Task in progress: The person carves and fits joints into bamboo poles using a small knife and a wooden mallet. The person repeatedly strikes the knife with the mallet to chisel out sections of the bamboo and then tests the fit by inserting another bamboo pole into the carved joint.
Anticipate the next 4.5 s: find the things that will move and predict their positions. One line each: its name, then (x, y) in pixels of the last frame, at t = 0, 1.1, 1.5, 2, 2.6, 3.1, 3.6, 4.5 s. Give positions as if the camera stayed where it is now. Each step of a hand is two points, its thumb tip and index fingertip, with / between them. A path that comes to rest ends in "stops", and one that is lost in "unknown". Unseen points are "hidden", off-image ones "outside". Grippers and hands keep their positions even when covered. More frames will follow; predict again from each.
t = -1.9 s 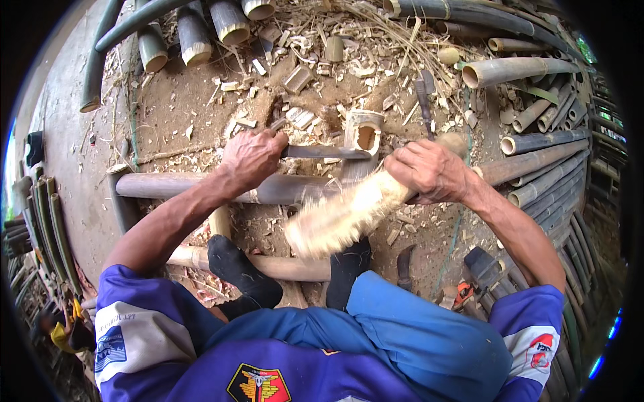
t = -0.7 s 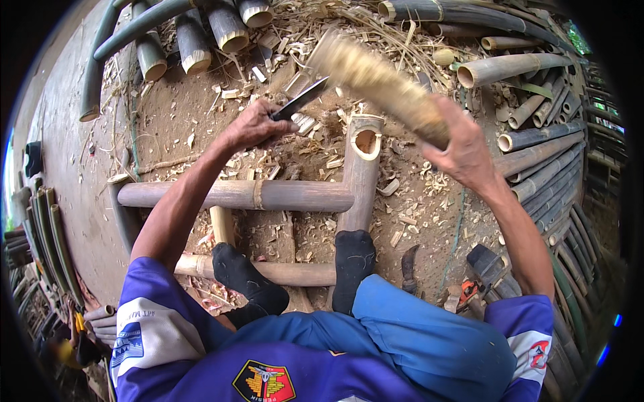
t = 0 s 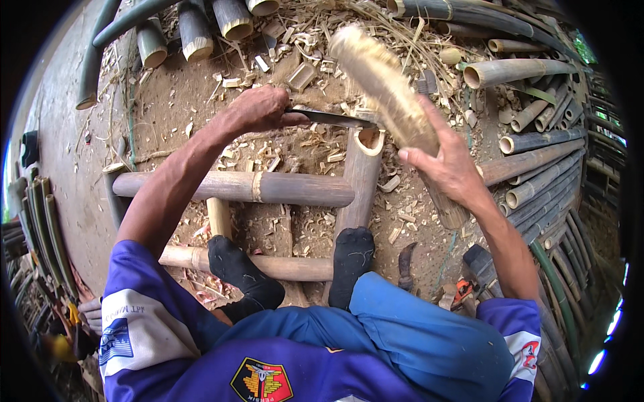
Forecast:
wooden club mallet: (404, 121) (443, 195) (450, 179) (437, 207) (454, 172) (465, 138) (442, 174) (434, 138)
long knife with black wrapped handle: (314, 117) (332, 146) (331, 148) (330, 146) (328, 142) (337, 119) (334, 121) (314, 113)
left hand: (305, 123)/(274, 119) (311, 141)/(301, 143) (304, 146)/(296, 149) (303, 140)/(298, 139) (301, 135)/(295, 133) (337, 128)/(314, 126) (332, 129)/(305, 129) (311, 118)/(278, 121)
right hand: (405, 152)/(419, 101) (459, 219)/(462, 180) (459, 208)/(461, 174) (461, 203)/(461, 178) (470, 195)/(471, 162) (459, 172)/(480, 135) (438, 202)/(448, 169) (428, 170)/(452, 127)

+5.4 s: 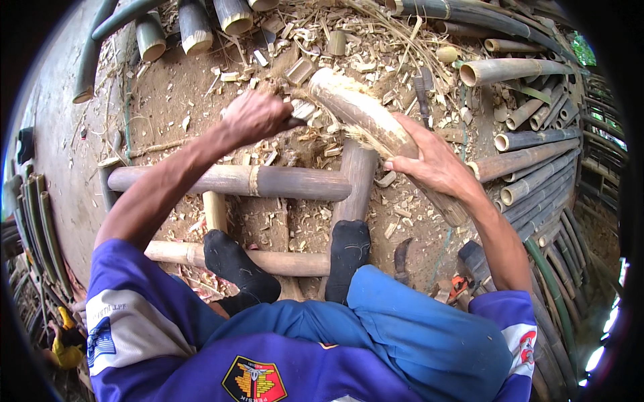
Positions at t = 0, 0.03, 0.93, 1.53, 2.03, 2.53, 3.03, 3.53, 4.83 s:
wooden club mallet: (392, 141) (395, 137) (424, 145) (449, 131) stops
long knife with black wrapped handle: (298, 123) (298, 126) (297, 91) (237, 73) stops
curved carving knife with wooden handle: (401, 262) (401, 262) (401, 262) (403, 249) (409, 229) (418, 190) (389, 154) (407, 74) (341, 150)
pale bamboo offcut chip: (303, 110) (303, 110) (303, 110) (303, 110) (307, 109) (354, 1) (347, 16) stops
left hand: (301, 125)/(274, 123) (298, 130)/(280, 123) (283, 111)/(284, 88) (206, 84)/(206, 68) (313, 111)/(302, 111) (378, 47)/(372, 6) (397, 200)/(419, 180) (411, 114)/(403, 64) (298, 150)/(298, 145)
right hand: (390, 169)/(387, 116) (394, 165)/(395, 112) (435, 178)/(446, 141) (398, 250)/(405, 248) (441, 281)/(441, 275) (419, 183)/(408, 160) (405, 160)/(396, 163) (381, 99)/(387, 97) (362, 151)/(339, 154)

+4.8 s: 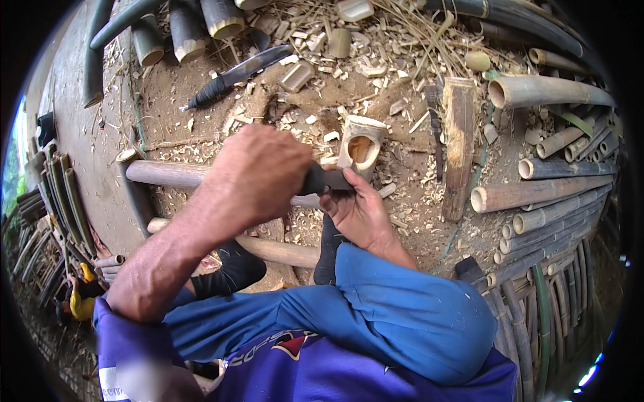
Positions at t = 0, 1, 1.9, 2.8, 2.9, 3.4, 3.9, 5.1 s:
curved carving knife with wooden handle: (320, 180) (342, 167) (333, 160) (326, 206) (347, 215) (309, 175) (314, 185) (360, 148)
left hand: (278, 178)/(278, 172) (292, 168)/(286, 166) (298, 175)/(293, 172) (298, 228)/(293, 221) (336, 244)/(330, 236) (283, 199)/(278, 181) (292, 200)/(282, 184) (423, 167)/(462, 137)
right hand: (353, 170)/(329, 172) (363, 151)/(347, 150) (358, 149)/(345, 146) (350, 181)/(337, 186) (359, 180)/(354, 191) (340, 154)/(325, 157) (332, 155)/(321, 156) (420, 137)/(425, 138)

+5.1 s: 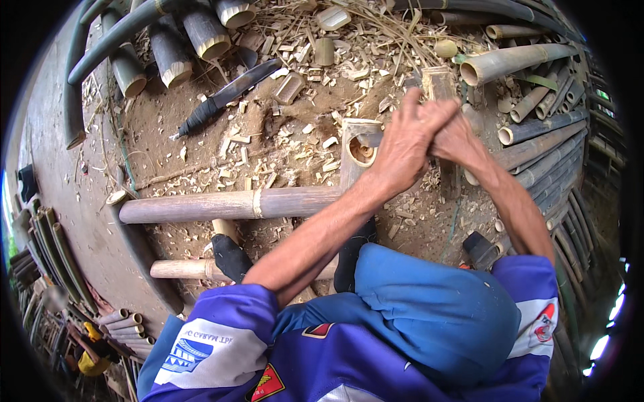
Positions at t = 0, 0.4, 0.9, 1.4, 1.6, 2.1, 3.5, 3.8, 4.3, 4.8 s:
curved carving knife with wooden handle: (374, 140) (407, 169) (410, 107) (389, 165) (411, 172) (383, 162) (334, 211) (321, 151) (372, 208) (317, 164)
left hand: (420, 153)/(450, 117) (420, 177)/(446, 156) (404, 130)/(411, 79) (431, 167)/(440, 104) (425, 186)/(439, 120) (428, 173)/(426, 115) (304, 239)/(299, 212) (284, 155)/(287, 142) (379, 233)/(357, 219) (285, 171)/(281, 169)
right hand: (411, 127)/(415, 128) (410, 142)/(410, 137) (391, 113)/(390, 104) (420, 166)/(411, 152) (402, 182)/(392, 160) (415, 163)/(409, 146) (352, 185)/(341, 190) (347, 149)/(324, 154) (369, 174)/(371, 197) (346, 149)/(326, 154)

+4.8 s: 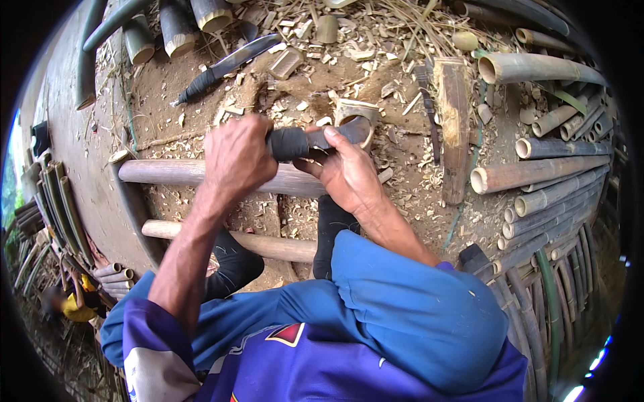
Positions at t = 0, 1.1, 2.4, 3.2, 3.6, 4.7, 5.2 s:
curved carving knife with wooden handle: (302, 142) (378, 157) (406, 127) (408, 168) (383, 155) (404, 187) (378, 182)
left hand: (267, 145)/(265, 142) (393, 220)/(415, 207) (421, 130)/(452, 85) (416, 189)/(449, 124) (416, 172)/(428, 115) (405, 196)/(427, 125) (382, 206)/(419, 166)
right hand: (333, 130)/(313, 132) (383, 181)/(375, 180) (416, 118)/(420, 101) (400, 190)/(399, 167) (403, 174)/(402, 158) (391, 189)/(390, 163) (371, 194)/(376, 169)

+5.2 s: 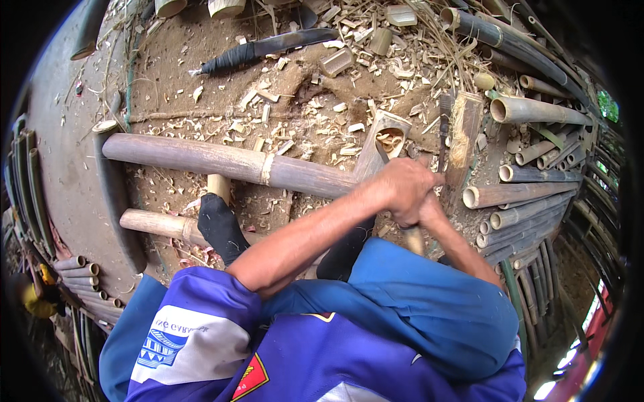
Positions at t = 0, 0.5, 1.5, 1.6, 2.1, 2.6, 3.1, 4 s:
curved carving knife with wooden handle: (397, 191) (390, 196) (353, 137) (350, 183) (368, 153) (422, 183) (455, 126) (399, 206)
left hand: (406, 214)/(437, 181) (388, 213)/(418, 195) (302, 159)/(299, 147) (318, 210)/(305, 198) (318, 163)/(310, 156) (398, 232)/(412, 220) (433, 146)/(462, 108) (421, 144)/(432, 105)
right hand: (388, 201)/(392, 178) (382, 198)/(388, 177) (366, 137)/(342, 143) (367, 158)/(350, 173) (377, 142)/(357, 144) (392, 192)/(380, 184) (413, 113)/(421, 113) (389, 184)/(386, 192)

